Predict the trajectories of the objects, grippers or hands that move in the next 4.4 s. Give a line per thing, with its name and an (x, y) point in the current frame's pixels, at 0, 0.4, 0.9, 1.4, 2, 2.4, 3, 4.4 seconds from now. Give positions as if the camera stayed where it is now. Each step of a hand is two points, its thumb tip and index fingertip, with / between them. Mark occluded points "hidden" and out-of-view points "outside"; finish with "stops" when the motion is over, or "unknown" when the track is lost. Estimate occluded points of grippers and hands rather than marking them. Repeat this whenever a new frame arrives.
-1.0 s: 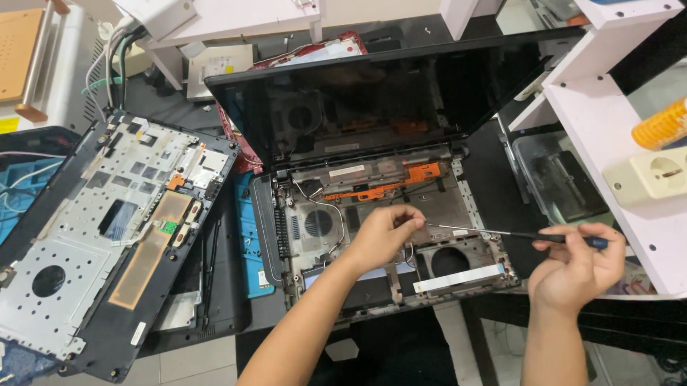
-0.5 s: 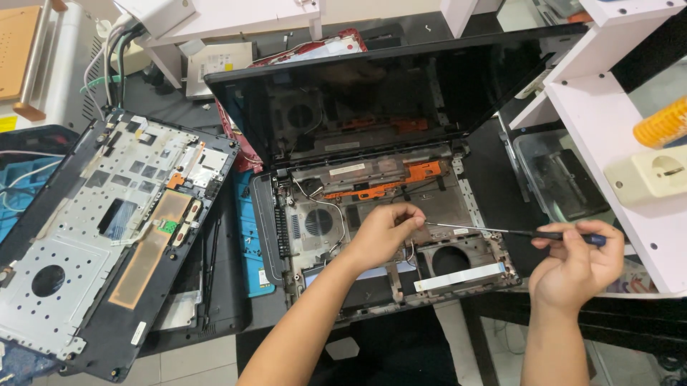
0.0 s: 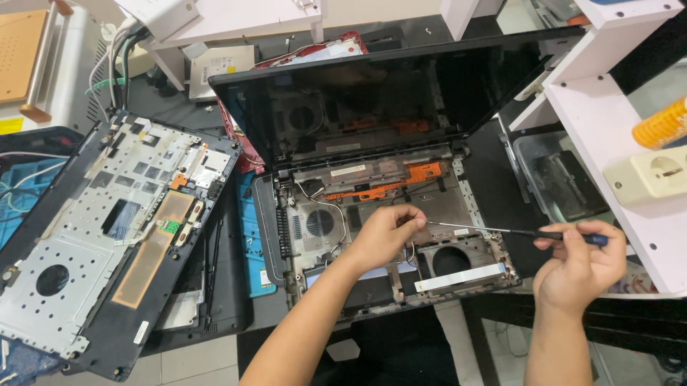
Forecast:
long screwdriver with dark blue handle: (522, 233) (522, 231) (557, 198) (532, 118) (527, 122) (514, 163) (503, 175) (523, 166)
left hand: (422, 223)/(423, 225) (423, 225)/(424, 226) (415, 212)/(420, 202) (419, 228)/(416, 209) (419, 228)/(416, 208) (414, 216)/(414, 191) (414, 217)/(414, 211) (422, 229)/(412, 205)
right hand: (572, 232)/(580, 233) (570, 228)/(576, 231) (601, 194)/(616, 192) (559, 107)/(568, 102) (544, 105)/(554, 100) (545, 136)/(550, 127) (531, 149)/(536, 140) (554, 141)/(565, 130)

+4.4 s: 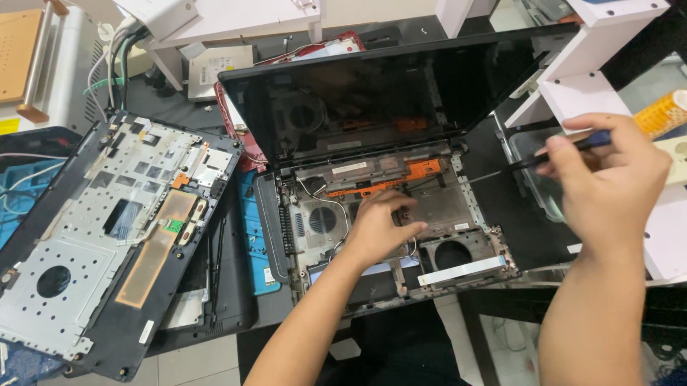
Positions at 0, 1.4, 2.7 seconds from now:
long screwdriver with dark blue handle: (524, 164) (521, 108) (519, 113)
right hand: (555, 138)/(565, 127) (550, 86)/(556, 83) (544, 89)/(543, 78)

